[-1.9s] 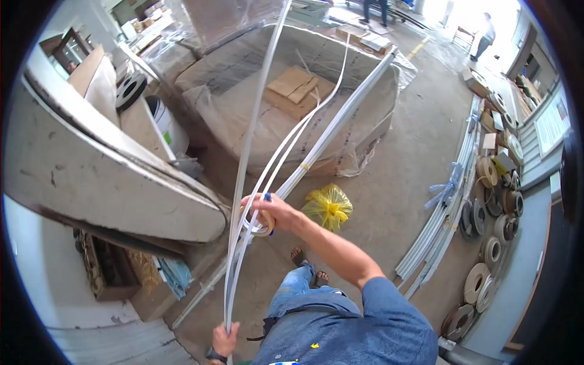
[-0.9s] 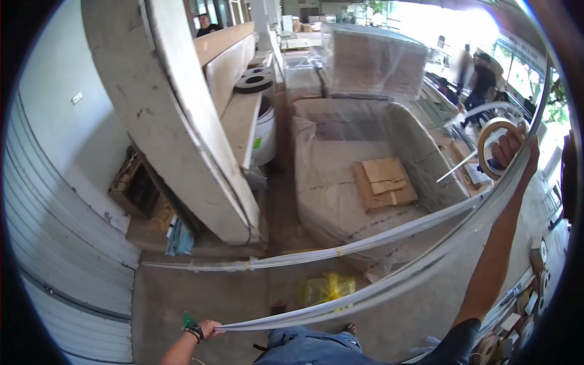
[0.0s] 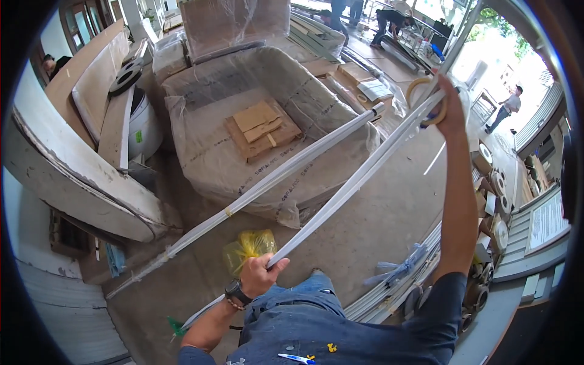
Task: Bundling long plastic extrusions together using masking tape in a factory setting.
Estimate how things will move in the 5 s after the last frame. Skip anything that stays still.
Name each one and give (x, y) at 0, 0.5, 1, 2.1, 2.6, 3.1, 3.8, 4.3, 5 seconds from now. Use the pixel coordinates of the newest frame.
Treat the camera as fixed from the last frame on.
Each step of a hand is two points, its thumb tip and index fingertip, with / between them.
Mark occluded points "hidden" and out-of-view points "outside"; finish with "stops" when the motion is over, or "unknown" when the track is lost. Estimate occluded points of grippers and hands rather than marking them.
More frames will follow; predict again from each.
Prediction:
bundle of long white plastic strips: (345, 193) (391, 152) (407, 140) (389, 134) (385, 130) (383, 135) (387, 127) (393, 121) (391, 127)
roll of masking tape: (426, 100) (435, 115) (430, 128) (399, 145) (388, 145) (388, 111) (395, 134) (384, 114) (396, 133)
small blue-handled tool: (427, 121) (444, 94) (438, 114) (400, 131) (399, 141) (389, 103) (405, 138) (424, 115) (397, 132)
left hand: (287, 262)/(274, 268) (386, 172)/(372, 165) (409, 145)/(397, 158) (391, 122)/(393, 128) (384, 125)/(385, 129) (387, 129)/(385, 130) (387, 123)/(385, 127) (392, 122)/(388, 120) (393, 127)/(392, 127)
right hand: (439, 75)/(429, 71) (429, 95)/(432, 100) (430, 108)/(424, 111) (397, 132)/(392, 136) (390, 140)/(387, 135) (387, 110)/(387, 111) (398, 141)/(397, 135) (409, 112)/(404, 113) (395, 131)/(395, 134)

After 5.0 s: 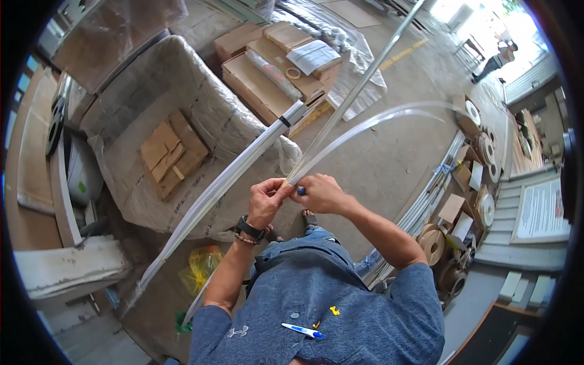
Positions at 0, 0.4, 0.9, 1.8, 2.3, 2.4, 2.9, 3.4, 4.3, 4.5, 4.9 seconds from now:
bundle of long white plastic strips: (288, 183) (311, 190) (293, 155) (359, 87) (333, 115) (339, 120) (365, 98) (397, 31) (400, 40) (400, 40) (395, 44)
roll of masking tape: (297, 193) (321, 177) (347, 159) (390, 46) (408, 42) (405, 43) (405, 42) (405, 41) (408, 44) (407, 41) (409, 21)
small blue-handled tool: (301, 191) (316, 206) (350, 153) (394, 38) (408, 29) (408, 30) (410, 35) (411, 40) (410, 42) (410, 39) (416, 20)
left hand: (290, 187)/(292, 182) (310, 195)/(309, 189) (291, 159)/(291, 161) (318, 165)/(306, 164) (410, 31)/(401, 40) (411, 37)/(402, 48) (420, 50)/(413, 48) (404, 28)/(399, 31) (399, 34)/(400, 37) stops
right hand: (293, 196)/(299, 191) (310, 209)/(314, 206) (346, 169)/(330, 156) (390, 38)/(378, 38) (398, 34)/(394, 32) (399, 40)/(394, 37) (412, 49)/(405, 48) (408, 40)/(398, 33) (407, 43)/(397, 36) (408, 40)/(398, 34) (415, 23)/(401, 16)

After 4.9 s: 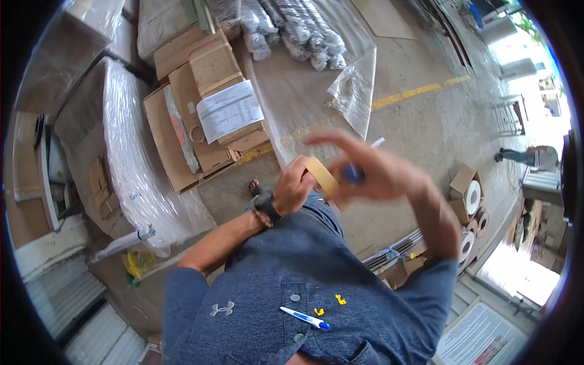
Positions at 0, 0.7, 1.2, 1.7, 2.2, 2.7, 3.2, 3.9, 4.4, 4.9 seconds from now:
bundle of long white plastic strips: (283, 192) (219, 202) (213, 221) (187, 191) (155, 280) (215, 315) (265, 269) (361, 241) (346, 275) (298, 260)
roll of masking tape: (321, 176) (335, 177) (315, 161) (278, 159) (204, 202) (486, 254) (409, 220) (407, 221) (448, 209) (305, 266)
small blue-handled tool: (352, 173) (385, 191) (333, 156) hidden hidden hidden (403, 240) (405, 238) (438, 221) (315, 272)
left hand: (310, 168)/(312, 169) (294, 153)/(280, 146) (313, 160)/(298, 141) (308, 78)/(297, 78) (192, 296)/(118, 274) (156, 290)/(153, 292) (213, 288)/(210, 285) (297, 276)/(291, 272) (277, 314)/(273, 314) (297, 269)/(294, 261)
right hand: (335, 187)/(315, 146) (372, 205)/(321, 143) (324, 172)/(291, 144) (277, 173)/(275, 168) (224, 223)/(228, 204) (536, 274)/(533, 254) (419, 205)/(425, 188) (428, 199)/(419, 206) (476, 197)/(463, 193) (307, 274)/(308, 257)

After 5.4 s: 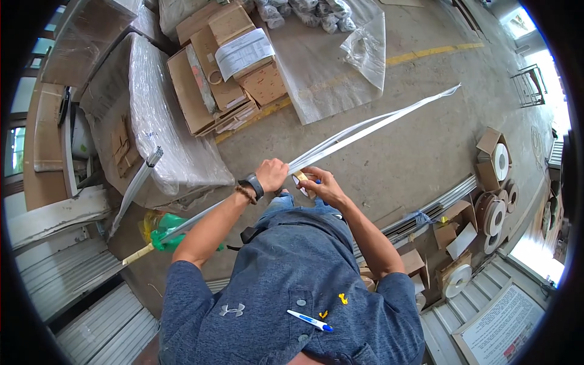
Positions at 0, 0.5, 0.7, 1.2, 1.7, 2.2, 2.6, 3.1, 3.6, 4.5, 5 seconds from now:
roll of masking tape: (303, 182) (302, 181) (304, 185) (311, 193) (289, 185) (293, 178) (271, 152) (289, 179) (289, 177) (285, 187) (297, 193)
small blue-handled tool: (316, 182) (310, 179) (299, 179) (302, 188) (305, 197) (309, 180) hidden hidden hidden hidden (316, 209)
left hand: (288, 170)/(282, 170) (293, 173)/(286, 169) (292, 178)/(286, 176) (290, 170)/(283, 168) (288, 159)/(281, 157) (277, 165)/(278, 164) (273, 176)/(273, 162) (285, 167)/(285, 164) (286, 162)/(286, 159) (287, 165)/(287, 163) (296, 158)/(294, 153)
right hand: (302, 181)/(300, 171) (294, 182)/(294, 178) (290, 184)/(290, 177) (302, 181)/(295, 178) (287, 161)/(285, 166) (297, 180)/(293, 167) (262, 137)/(268, 133) (279, 185)/(286, 167) (286, 184)/(295, 166) (296, 177)/(301, 170) (296, 170)/(284, 178)

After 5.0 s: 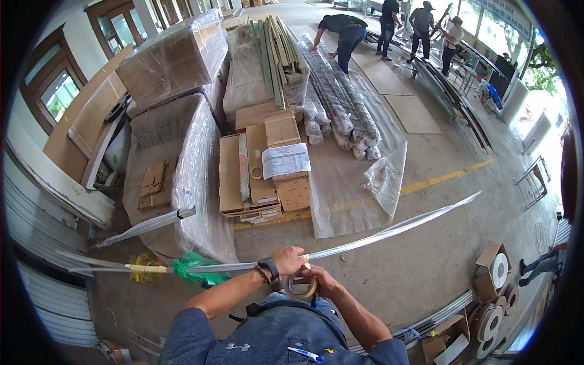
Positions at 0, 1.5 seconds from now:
bundle of long white plastic strips: (306, 257) (317, 271)
roll of masking tape: (302, 285) (326, 292)
small blue-handled tool: (314, 300) (341, 302)
left hand: (309, 258)/(307, 255) (318, 271)/(318, 270)
right hand: (306, 267)/(294, 271) (316, 272)/(313, 276)

